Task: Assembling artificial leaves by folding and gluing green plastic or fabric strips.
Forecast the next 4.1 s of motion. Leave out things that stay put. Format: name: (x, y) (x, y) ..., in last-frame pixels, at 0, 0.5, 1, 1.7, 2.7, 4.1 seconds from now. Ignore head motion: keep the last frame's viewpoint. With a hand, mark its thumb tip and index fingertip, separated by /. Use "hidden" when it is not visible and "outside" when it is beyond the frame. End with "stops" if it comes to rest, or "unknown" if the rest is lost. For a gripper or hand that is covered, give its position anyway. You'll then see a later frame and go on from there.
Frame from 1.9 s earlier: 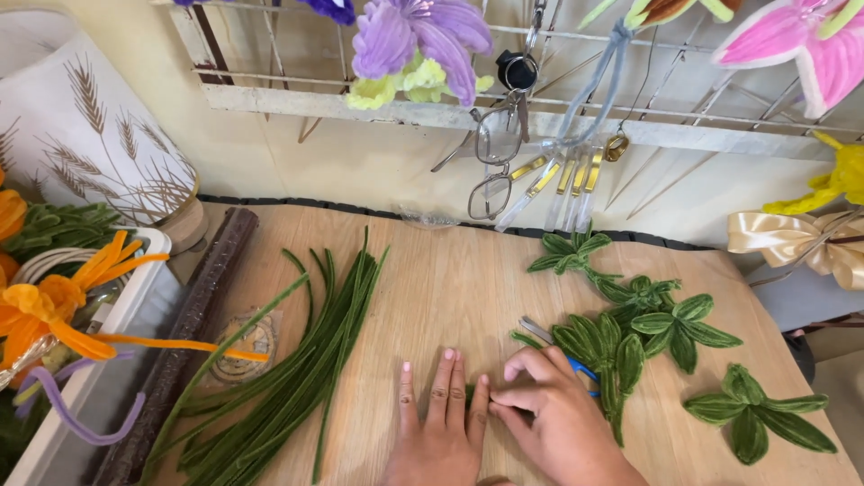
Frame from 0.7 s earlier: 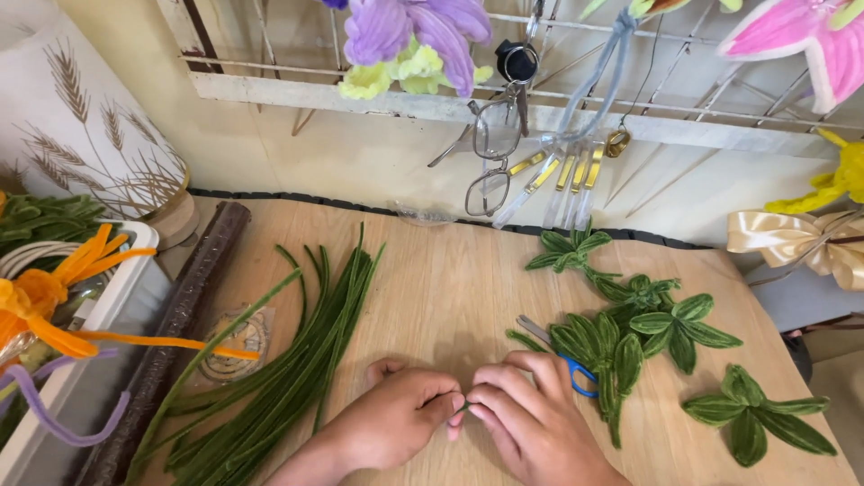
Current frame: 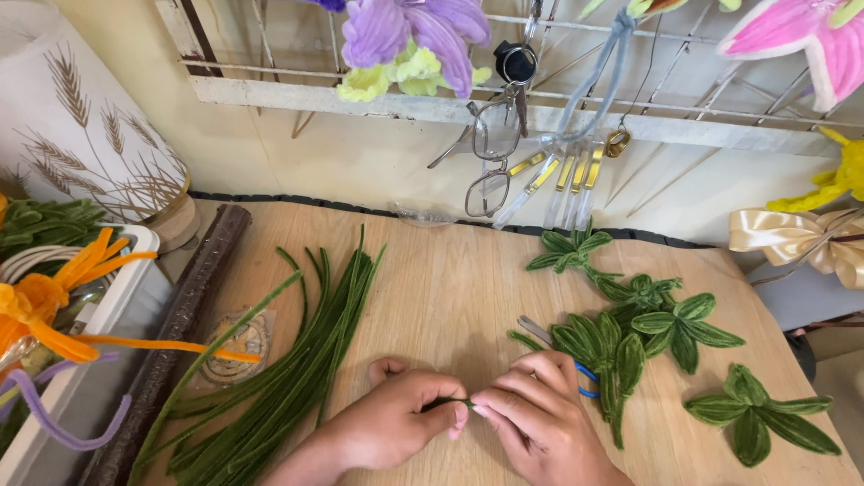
green pipe-cleaner leaf: (448, 402) (456, 385) (462, 441) hidden (466, 386) (475, 391)
left hand: (460, 405)/(454, 435) (450, 385)/(439, 416) (479, 454)/(466, 472) (438, 417)/(450, 420) (456, 400)/(446, 412) (468, 392)/(456, 396)
right hand: (479, 404)/(480, 401) (497, 390)/(500, 382) (496, 415)/(486, 407) (484, 407)/(487, 409) (476, 400)/(470, 404) (481, 398)/(474, 398)

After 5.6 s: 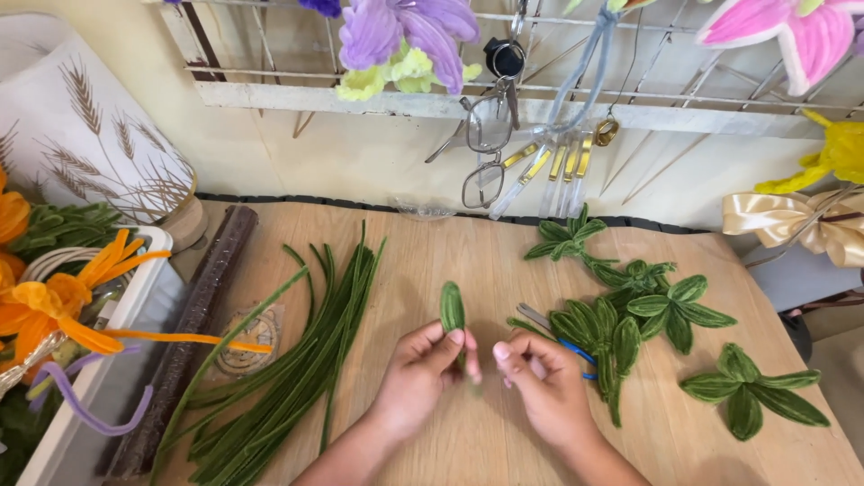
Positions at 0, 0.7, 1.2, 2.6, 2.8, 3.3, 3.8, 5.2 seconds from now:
green pipe-cleaner leaf: (452, 313) (511, 351) (491, 348) (487, 374) (485, 377) (483, 378) stops
left hand: (461, 332)/(473, 349) (482, 365)/(491, 327) (484, 361)/(465, 377) (482, 407)/(484, 369) (476, 410)/(485, 372) (475, 411)/(483, 374) (464, 420)/(484, 376) (465, 424)/(490, 391)
right hand: (498, 349)/(509, 380) (487, 350)/(476, 326) (488, 356)/(492, 373) (493, 374)/(489, 376) (500, 384)/(481, 372) (503, 375)/(509, 381) (495, 376)/(486, 377) (497, 370)/(496, 367)

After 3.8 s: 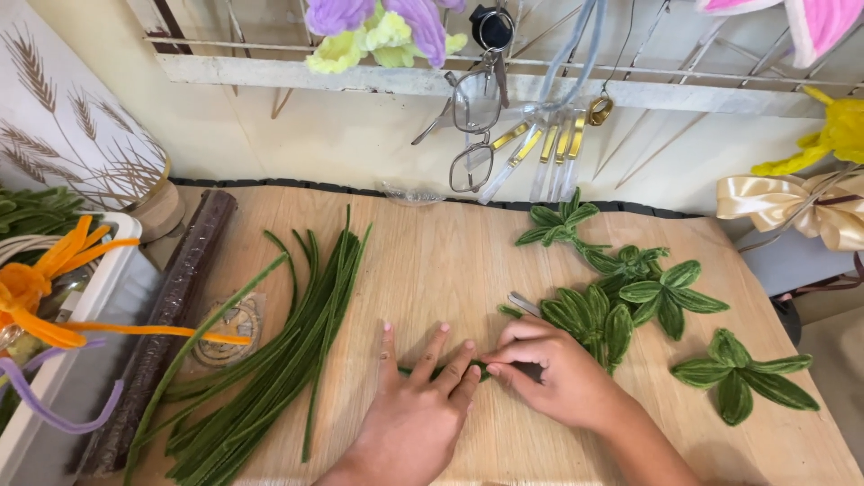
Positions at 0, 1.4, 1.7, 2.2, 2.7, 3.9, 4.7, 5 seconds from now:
green pipe-cleaner leaf: (473, 370) (469, 371) (463, 371) (466, 373) (462, 372) (470, 373) (499, 384) (475, 356)
left hand: (455, 411)/(475, 366) (456, 415)/(481, 382) (457, 414)/(480, 382) (453, 415)/(479, 385) (455, 412)/(480, 385) (465, 407)/(484, 380) (473, 379)/(476, 408) (454, 365)/(457, 393)
right hand: (487, 367)/(477, 368) (489, 361)/(487, 357) (483, 367)/(494, 365) (480, 359)/(488, 368) (481, 363)/(485, 366) (492, 367)/(491, 368) (469, 376)/(448, 365) (528, 329)/(477, 335)

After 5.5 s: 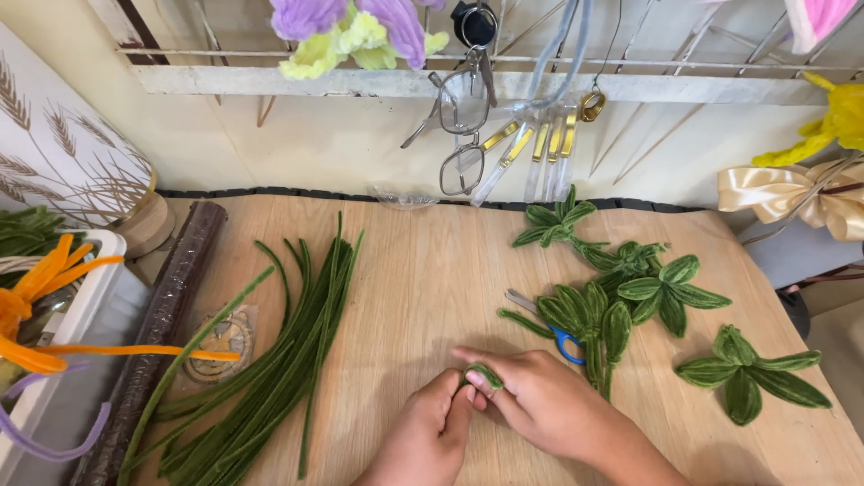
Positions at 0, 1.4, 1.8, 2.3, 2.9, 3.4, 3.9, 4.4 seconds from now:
green pipe-cleaner leaf: (483, 375) (547, 455) (534, 469) (546, 469) stops
green leaf cluster with stem: (576, 309) (576, 309) (576, 309) (576, 309) (577, 314) (572, 309) (484, 332) (468, 352)
green pipe-cleaner leaf: (616, 328) (616, 328) (616, 328) hidden hidden hidden (531, 367) (519, 340)
long green pipe cleaner: (320, 351) (320, 351) (320, 351) (360, 286) (362, 288) (371, 310) (326, 278) (314, 356)
left hand: (469, 390)/(480, 404) (453, 368)/(455, 384) (347, 319)/(346, 299) (332, 325)/(346, 304) (335, 326)/(349, 306) (380, 329)/(388, 304) (376, 327)/(373, 313) (446, 383)/(445, 330)
right hand: (473, 378)/(450, 350) (563, 448)/(545, 456) outside/(526, 477) (571, 347)/(624, 330) (607, 334)/(600, 346) (591, 342)/(599, 321) (509, 359)/(516, 365) (529, 369)/(531, 359)

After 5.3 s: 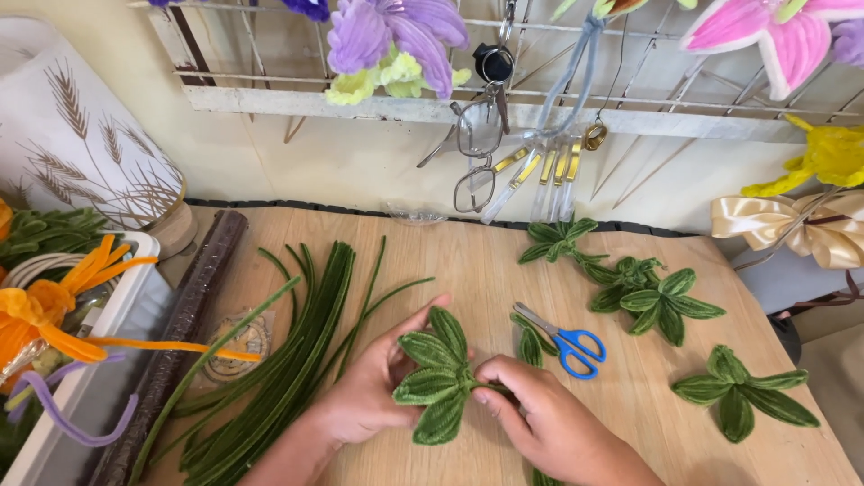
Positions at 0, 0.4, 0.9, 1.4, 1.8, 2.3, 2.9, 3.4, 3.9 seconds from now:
green leaf cluster with stem: (437, 375) (436, 390) (452, 401) (443, 384) (440, 374) (431, 375) (430, 396) (432, 392) (433, 388)
left hand: (445, 421)/(447, 300) (468, 452)/(465, 344) (470, 425)/(455, 377) (457, 393)/(451, 368) (471, 419)/(464, 333) (476, 414)/(467, 363) (472, 436)/(476, 389) (475, 425)/(474, 385) (475, 418)/(475, 377)
right hand: (478, 393)/(484, 397) (476, 396)/(481, 387) (474, 408)/(504, 413) (476, 405)/(510, 421) (484, 392)/(498, 403) (476, 398)/(483, 396) (468, 418)/(495, 422) (470, 409)/(495, 423) (476, 404)/(493, 416)

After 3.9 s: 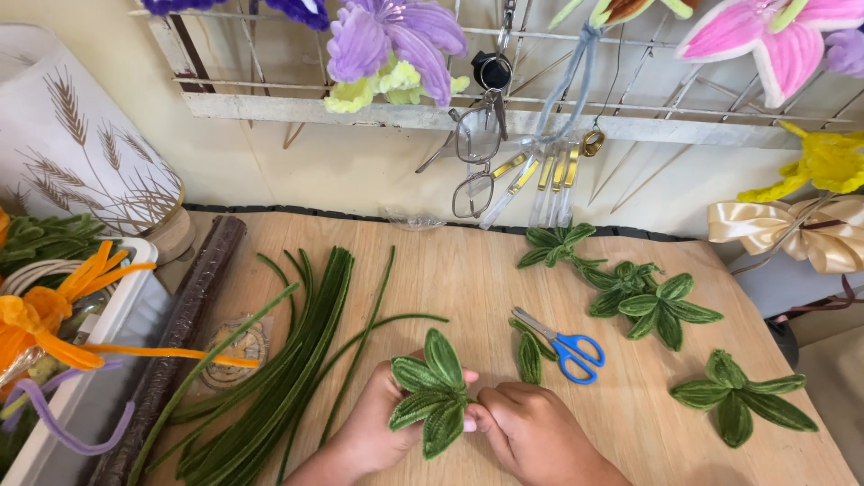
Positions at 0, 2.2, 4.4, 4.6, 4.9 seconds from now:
green leaf cluster with stem: (432, 393) (442, 380) (449, 396) stops
left hand: (474, 423)/(474, 382) (475, 427)/(459, 406) (479, 442)/(465, 420) stops
right hand: (475, 409)/(492, 421) (589, 452)/(597, 451) unknown

